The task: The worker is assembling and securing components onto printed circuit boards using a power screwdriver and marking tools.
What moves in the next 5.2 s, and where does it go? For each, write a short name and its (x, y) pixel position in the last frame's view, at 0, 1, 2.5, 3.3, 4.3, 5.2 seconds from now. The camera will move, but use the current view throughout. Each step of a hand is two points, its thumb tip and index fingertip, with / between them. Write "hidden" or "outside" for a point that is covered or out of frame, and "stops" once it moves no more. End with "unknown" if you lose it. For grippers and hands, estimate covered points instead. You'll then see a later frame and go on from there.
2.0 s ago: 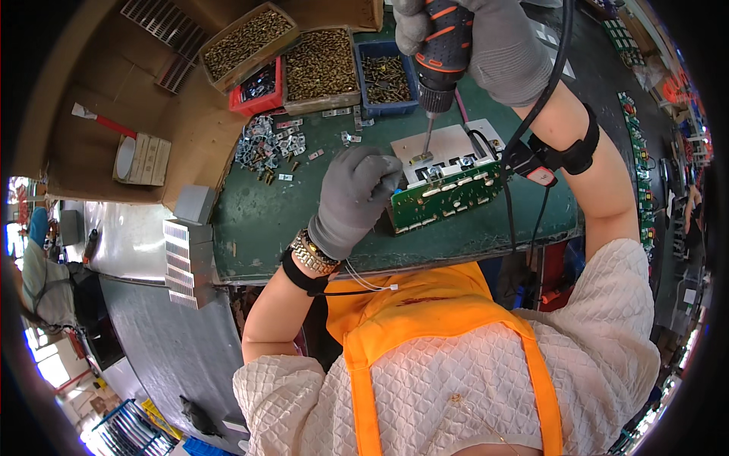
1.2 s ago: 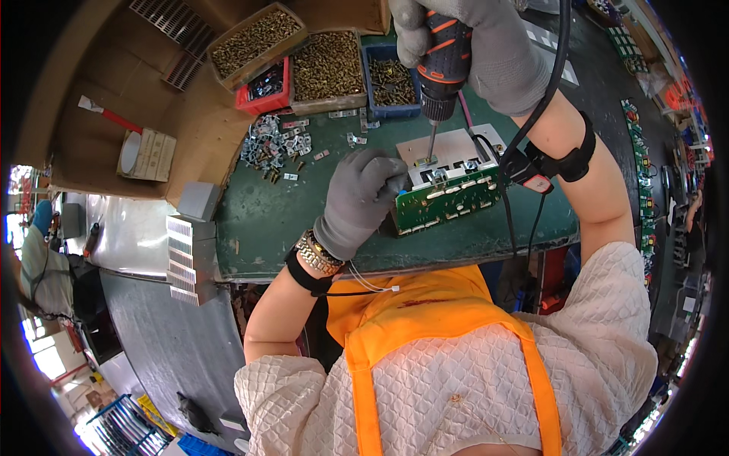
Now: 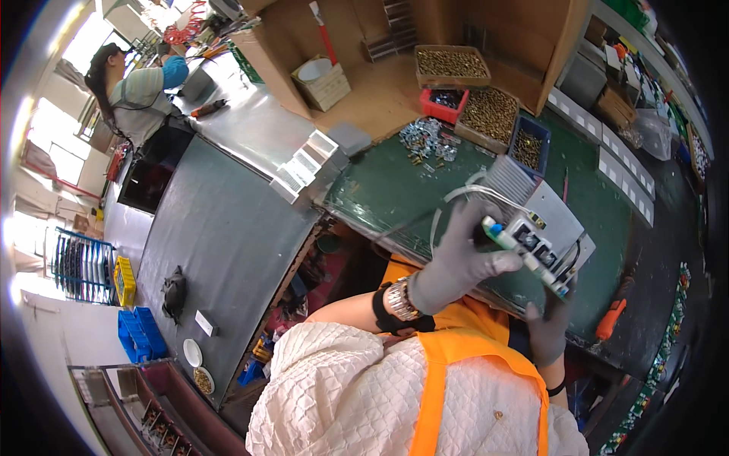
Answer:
assembled circuit board with heat sinks and white wires: (532, 234) hidden hidden hidden (247, 103) (247, 103)
green circuit board: hidden hidden outside (576, 455) (518, 236) (502, 233)
left hand: (516, 267)/(498, 222) (273, 144)/(279, 128) (463, 222)/(459, 214) (494, 257)/(487, 250) (442, 226)/(454, 209) (481, 118)/(486, 113)
right hand: (529, 306)/(569, 266) (560, 287)/(571, 268) outside outside (546, 241)/(545, 243) (619, 277)/(632, 265)

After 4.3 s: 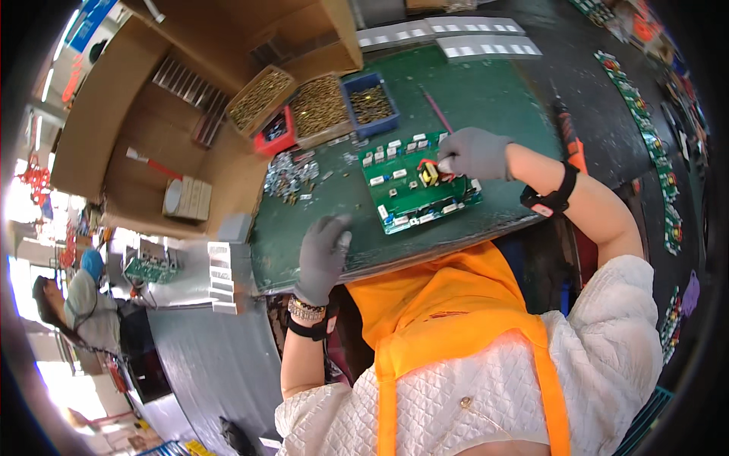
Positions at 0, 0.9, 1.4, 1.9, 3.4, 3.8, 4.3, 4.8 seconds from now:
orange and black power screwdriver: (571, 137) (571, 137) (575, 137) (575, 167) (471, 259) (507, 211) (540, 170) (544, 162)
large aluminium heat sink: (452, 47) (452, 47) (452, 47) (452, 47) (452, 47) (452, 47) (461, 51) (440, 120)
brass screw: hidden hidden hidden hidden hidden hidden (513, 78) (520, 63)
left hand: (351, 234)/(347, 213) (314, 117)/(315, 109) (319, 117)/(316, 112) (339, 177)/(343, 170) (361, 212)/(354, 202) (458, 114)/(444, 69) (458, 72)/(441, 44) (427, 151)/(424, 83)
right hand: (445, 164)/(448, 164) (545, 122)/(548, 102) (586, 149)/(574, 147) (606, 183)/(554, 171) (498, 307)/(478, 260) (526, 266)/(501, 226) (540, 211)/(530, 181) (545, 203)/(531, 175)

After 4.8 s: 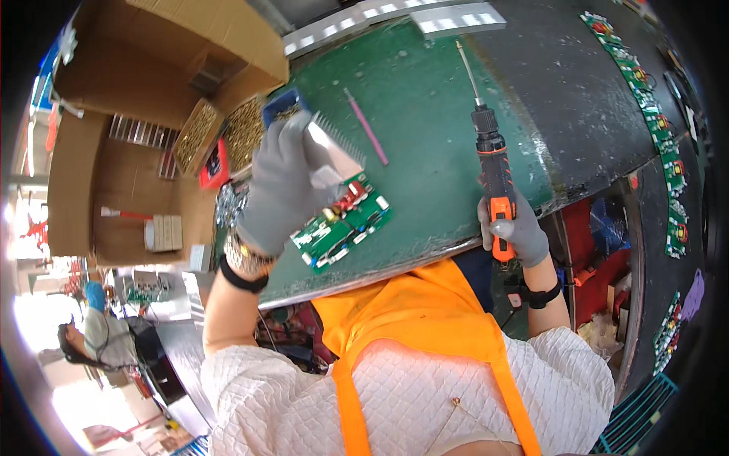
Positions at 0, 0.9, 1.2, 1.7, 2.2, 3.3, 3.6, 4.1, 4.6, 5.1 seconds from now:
orange and black power screwdriver: (496, 173) (402, 184) (405, 184) (401, 186) (402, 187) (412, 188) (413, 199) (407, 262) (390, 250) (375, 261)
green circuit board: (341, 223) (341, 223) (341, 223) (341, 223) (341, 223) (331, 202) (334, 221) (289, 187) (282, 185) (282, 187)
large aluminium heat sink: (333, 154) (338, 220) (341, 219) (343, 219) (346, 220) (326, 232) (327, 238) (266, 160) (259, 156) (260, 157)
brass screw: (459, 44) (327, 86) (328, 86) (326, 89) (325, 93) (366, 85) (364, 92) (318, 175) (306, 163) (293, 173)
left hand: (337, 183)/(308, 115) (365, 252)/(321, 207) (362, 252)/(325, 205) (362, 250)/(327, 207) (365, 249)/(332, 210) (350, 248)/(312, 223) (339, 261)/(312, 213) (275, 197)/(274, 152) (273, 189)/(277, 148) (277, 189)/(278, 152)
right hand: (493, 227)/(482, 187) (411, 239)/(404, 190) (413, 239)/(406, 192) (416, 237)/(406, 192) (417, 238)/(411, 193) (445, 217)/(403, 204) (441, 237)/(409, 215) (418, 319)/(419, 261) (397, 308)/(405, 256) (396, 319)/(389, 289)

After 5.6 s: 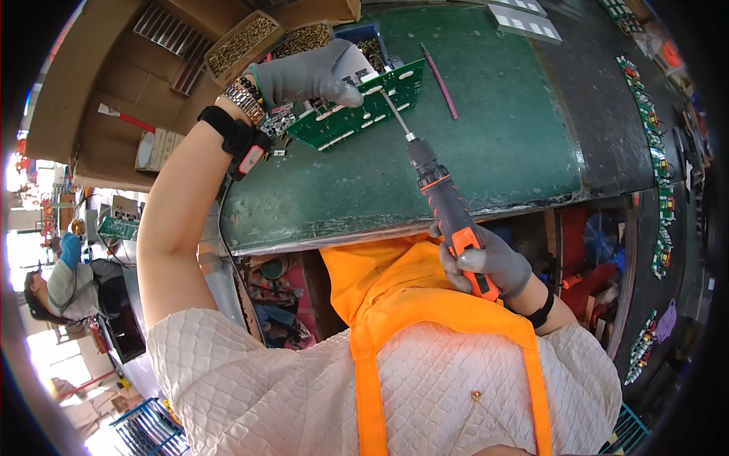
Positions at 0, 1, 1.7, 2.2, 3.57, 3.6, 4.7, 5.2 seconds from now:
orange and black power screwdriver: (443, 202) (482, 116) (486, 111) (486, 109) (465, 242) (459, 241) (420, 253) (417, 257)
green circuit board: (358, 107) (396, 149) (396, 149) (396, 149) (389, 129) (388, 128) (386, 135) (389, 136)
large aluminium heat sink: (355, 66) (368, 116) (368, 116) (368, 116) (373, 85) (373, 86) (371, 86) (378, 85)
brass screw: hidden hidden hidden outside (382, 136) (375, 143) (351, 147) (352, 144)
left hand: (360, 100)/(354, 69) (329, 69)/(325, 65) outside outside (377, 124)/(385, 93) (376, 122)/(384, 92) (389, 123)/(394, 90) (387, 120)/(398, 79)
right hand: (463, 265)/(435, 233) (468, 187)/(469, 137) (483, 181)/(479, 123) (483, 178)/(480, 117) (468, 296)/(472, 230) (462, 299)/(467, 234) (425, 323)/(424, 289) (420, 328)/(410, 280)

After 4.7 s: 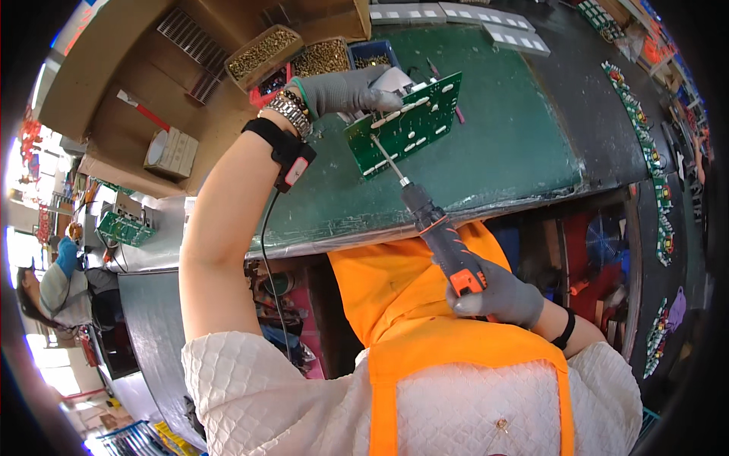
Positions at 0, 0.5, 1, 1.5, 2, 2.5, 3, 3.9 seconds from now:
orange and black power screwdriver: (442, 239) (437, 247) (471, 243) (468, 93) (463, 96) (452, 96) (452, 97) (475, 112)
large aluminium heat sink: (391, 82) (396, 83) (386, 87) (375, 107) stops
left hand: (408, 113)/(407, 92) (405, 113)/(410, 82) (382, 122)/(382, 79) (330, 76)/(325, 61) (331, 78)/(327, 75) (339, 15)/(346, 9) (343, 12)/(352, 15) (357, 9)/(373, 17)
right hand: (453, 309)/(447, 279) (446, 318)/(431, 273) (478, 317)/(464, 260) (467, 150)/(461, 111) (466, 154)/(458, 111) (473, 153)/(459, 101) (475, 155)/(457, 103) (484, 165)/(487, 112)

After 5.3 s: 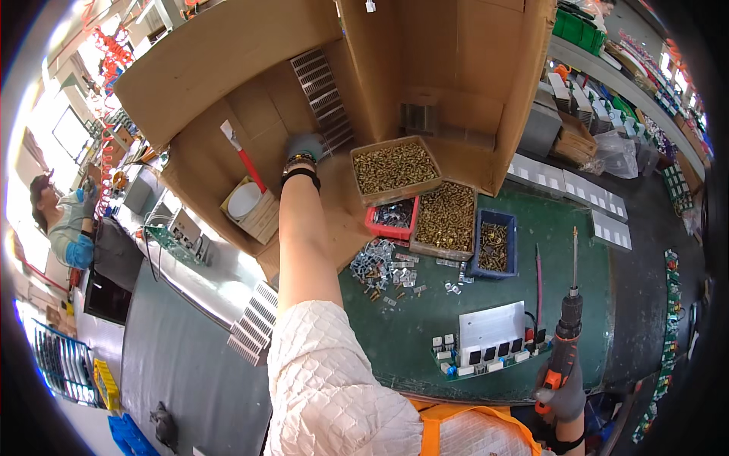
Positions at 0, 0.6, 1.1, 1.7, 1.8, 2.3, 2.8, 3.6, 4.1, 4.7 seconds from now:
orange and black power screwdriver: (564, 351) (556, 340) (559, 342) (559, 342) (559, 342) (558, 342) (567, 345) (525, 400) (530, 404) (529, 406)
green circuit board: (496, 360) (496, 360) (496, 360) (496, 360) (496, 360) (496, 360) (495, 358) (494, 341) (497, 341) (489, 342)
large aluminium heat sink: (491, 328) (491, 328) (491, 328) (491, 328) (491, 328) (491, 328) (482, 344) (472, 321) (474, 325) (472, 319)
small aluminium heat sink: hidden (339, 137) (547, 293) (529, 312) (529, 312) (523, 317) (525, 321) (521, 296) (519, 297) (512, 297)
brass screw: (575, 230) (570, 210) (603, 218) (604, 220) (603, 220) (608, 220) (604, 240) (514, 317) (526, 321) hidden
left hand: (316, 144)/(319, 137) (350, 154)/(338, 129) (545, 281)/(562, 270) (543, 297)/(542, 287) (544, 301)/(539, 290) (533, 303)/(529, 291) (513, 350)/(536, 289) (515, 329)/(531, 274) (517, 328)/(525, 283) (521, 287)/(520, 283)
right hand: (534, 395)/(553, 351) (528, 392)/(545, 348) (537, 391)/(539, 338) (534, 394)/(537, 343) (534, 394)/(537, 343) (527, 390)/(539, 346) (541, 392)/(541, 360) (516, 440)/(522, 400) (524, 451)/(516, 418) (521, 451)/(521, 409)

